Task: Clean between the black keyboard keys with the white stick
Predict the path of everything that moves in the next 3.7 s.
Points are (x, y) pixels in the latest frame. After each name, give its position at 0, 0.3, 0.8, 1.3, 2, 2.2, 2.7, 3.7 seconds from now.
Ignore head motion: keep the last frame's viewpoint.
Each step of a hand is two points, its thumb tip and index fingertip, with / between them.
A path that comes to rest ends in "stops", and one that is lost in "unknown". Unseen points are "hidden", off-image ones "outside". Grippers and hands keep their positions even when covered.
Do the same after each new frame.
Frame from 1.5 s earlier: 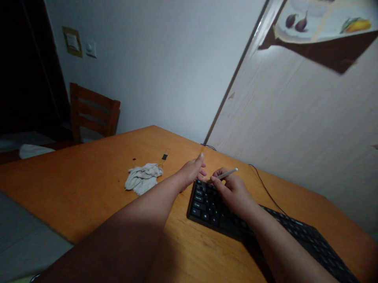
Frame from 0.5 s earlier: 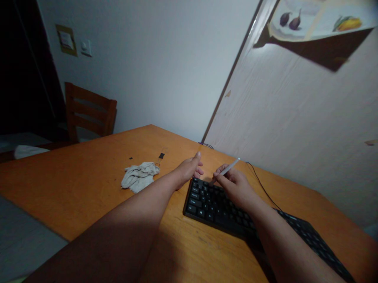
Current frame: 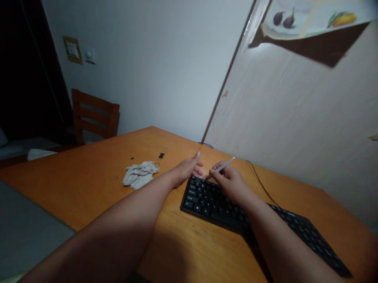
right hand: (211, 171)/(211, 174) (211, 172)/(211, 176) (215, 169)/(215, 172) (215, 170)/(215, 173) (214, 174)/(213, 177) (214, 172)/(213, 175) (218, 173)/(218, 176) (221, 173)/(220, 177)

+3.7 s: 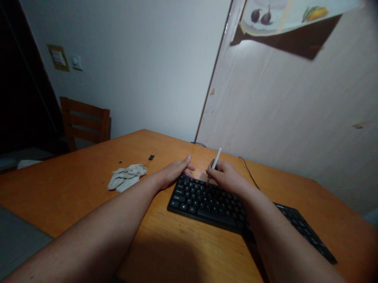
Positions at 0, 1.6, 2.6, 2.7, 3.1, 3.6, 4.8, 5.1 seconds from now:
white cleaning stick: (214, 164) (205, 170) (205, 168) (206, 168) (217, 162) (208, 165) (214, 167) (223, 157)
right hand: (209, 171)/(209, 175) (198, 179)/(198, 180) (199, 174)/(198, 176) (200, 175)/(199, 178) (212, 167)/(212, 170) (198, 169)/(198, 172) (209, 174)/(210, 176) (213, 160)/(215, 164)

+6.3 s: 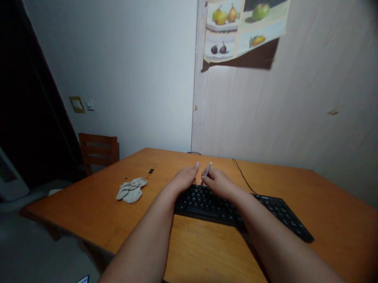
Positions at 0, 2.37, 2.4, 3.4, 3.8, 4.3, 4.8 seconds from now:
white cleaning stick: (207, 172) (212, 170) (212, 170) (215, 172) stops
right hand: (204, 178)/(203, 179) (208, 177)/(208, 182) (207, 176)/(209, 181) (212, 176)/(212, 178) (214, 175)/(213, 177) (213, 177)/(211, 178) (213, 178)/(212, 181)

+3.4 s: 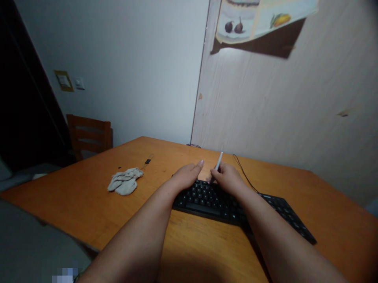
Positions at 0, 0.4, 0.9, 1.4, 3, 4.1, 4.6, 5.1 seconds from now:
white cleaning stick: (217, 167) (218, 165) (217, 165) (217, 166) (221, 165) (220, 167) (224, 166) (226, 164)
left hand: (204, 162)/(202, 173) (204, 162)/(202, 173) (204, 162)/(202, 174) (204, 162)/(202, 173) (204, 162)/(202, 170) (205, 163)/(203, 174) (211, 183)/(208, 184) (225, 221)/(221, 184)
right hand: (213, 171)/(213, 172) (215, 171)/(214, 172) (214, 172)/(212, 173) (214, 173)/(213, 176) (218, 175)/(218, 176) (218, 176)/(217, 177) (222, 175)/(221, 177) (222, 172)/(222, 173)

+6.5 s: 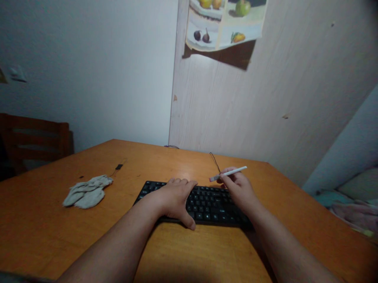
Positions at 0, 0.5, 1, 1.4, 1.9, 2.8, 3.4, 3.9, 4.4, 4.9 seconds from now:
white cleaning stick: (229, 173) (217, 181) (216, 182) (216, 182) (219, 180) (216, 181) (215, 184) (217, 181) stops
right hand: (221, 174)/(221, 176) (211, 184)/(210, 185) (211, 185)/(210, 187) (211, 186)/(210, 188) (213, 183)/(212, 187) (210, 184)/(207, 187) (208, 187)/(207, 189) (211, 184)/(209, 186) stops

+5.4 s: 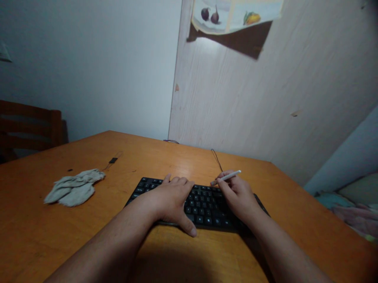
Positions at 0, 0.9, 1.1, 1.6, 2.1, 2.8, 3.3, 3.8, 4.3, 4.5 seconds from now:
white cleaning stick: (226, 178) (224, 177) (230, 173) (226, 174) (227, 174) (228, 174) (232, 173) stops
left hand: (196, 238)/(196, 188) (201, 238)/(201, 184) (202, 232)/(202, 184) (215, 231)/(211, 184) (213, 236)/(210, 184) (216, 237)/(211, 187) (214, 235)/(210, 189) (215, 235)/(211, 186) stops
right hand: (220, 181)/(218, 182) (219, 182)/(218, 183) (225, 176)/(222, 177) (222, 179)/(221, 180) (223, 180)/(221, 182) (224, 181)/(221, 182) (228, 178)/(225, 178) (228, 180)/(226, 183) stops

